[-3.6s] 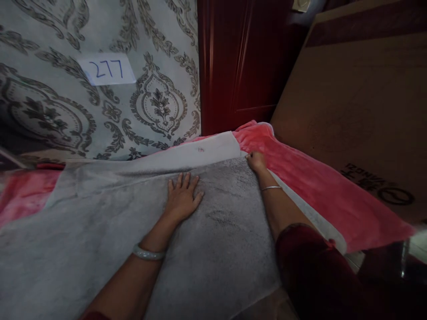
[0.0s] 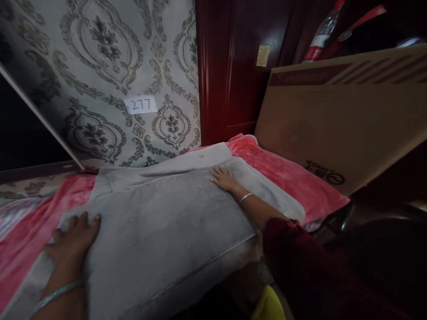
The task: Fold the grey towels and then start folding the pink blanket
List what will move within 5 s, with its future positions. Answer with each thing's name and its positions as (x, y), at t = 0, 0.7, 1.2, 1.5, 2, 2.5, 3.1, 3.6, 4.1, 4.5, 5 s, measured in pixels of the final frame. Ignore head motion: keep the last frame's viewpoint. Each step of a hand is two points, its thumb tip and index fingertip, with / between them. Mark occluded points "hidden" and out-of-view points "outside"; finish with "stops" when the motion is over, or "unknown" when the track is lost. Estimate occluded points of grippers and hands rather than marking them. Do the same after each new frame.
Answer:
grey towel with woven band: (157, 231) (161, 223) (161, 223) (161, 227) (167, 223) (167, 226) (171, 226) (184, 228) stops
right hand: (211, 180)/(210, 173) (264, 196)/(264, 187) (273, 216)/(268, 206) (270, 223)/(263, 214) (274, 220)/(263, 214) (279, 220)/(270, 218) (273, 202)/(265, 197) (258, 203)/(258, 192) (228, 168)/(229, 159) (228, 173)/(228, 166) (228, 175)/(229, 168)

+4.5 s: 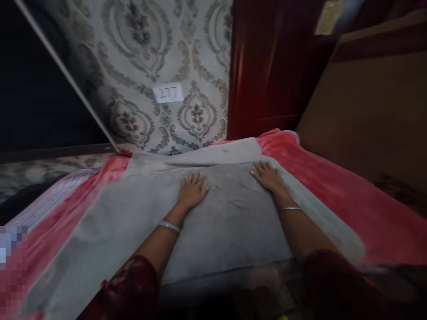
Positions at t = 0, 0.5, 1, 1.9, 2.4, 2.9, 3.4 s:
grey towel with woven band: (197, 222) (197, 222) (197, 222) (184, 209) (183, 204) (181, 210) (181, 210)
left hand: (209, 189)/(206, 177) (131, 196)/(128, 188) unknown

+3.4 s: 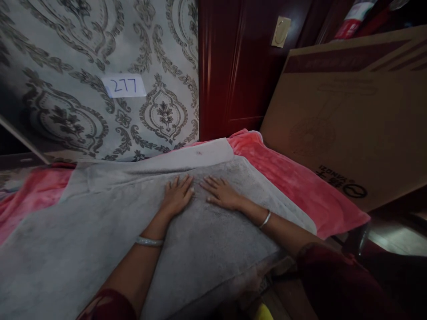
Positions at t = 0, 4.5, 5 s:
grey towel with woven band: (150, 233) (171, 258) (168, 254)
left hand: (192, 190)/(192, 177) outside outside

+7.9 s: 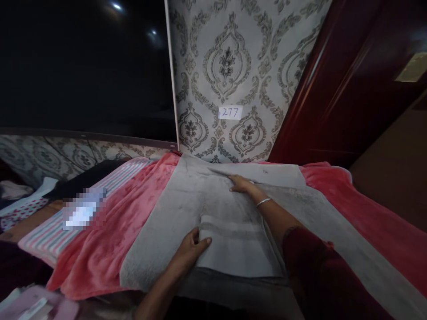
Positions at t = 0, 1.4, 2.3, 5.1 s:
grey towel with woven band: (234, 227) (198, 223) (208, 216) (180, 217)
left hand: (214, 239)/(212, 233) (143, 234)/(146, 224) (209, 221)/(211, 205) (160, 192)/(156, 190)
right hand: (230, 191)/(226, 179) (213, 188)/(212, 181) (270, 214)/(274, 209) (203, 208)/(203, 190)

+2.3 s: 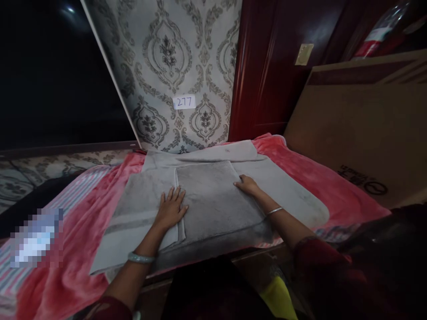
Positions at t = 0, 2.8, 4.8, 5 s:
grey towel with woven band: (183, 203) (152, 210) (192, 183) (189, 199)
left hand: (185, 206)/(185, 192) (129, 194)/(123, 193) unknown
right hand: (234, 185)/(236, 180) (175, 195)/(173, 181) (223, 168)/(226, 162) (221, 183)/(223, 179)

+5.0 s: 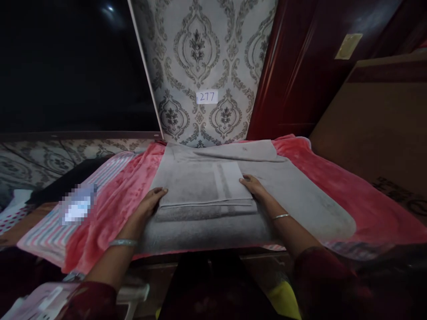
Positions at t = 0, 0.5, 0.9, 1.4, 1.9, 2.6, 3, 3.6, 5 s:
right hand: (236, 177)/(238, 174) (246, 197)/(242, 189) (247, 195)/(242, 197) (223, 170)/(222, 161) (202, 174)/(203, 167) (237, 182)/(237, 172) (240, 205)/(240, 193) (246, 210)/(233, 197) (237, 162)/(237, 161)

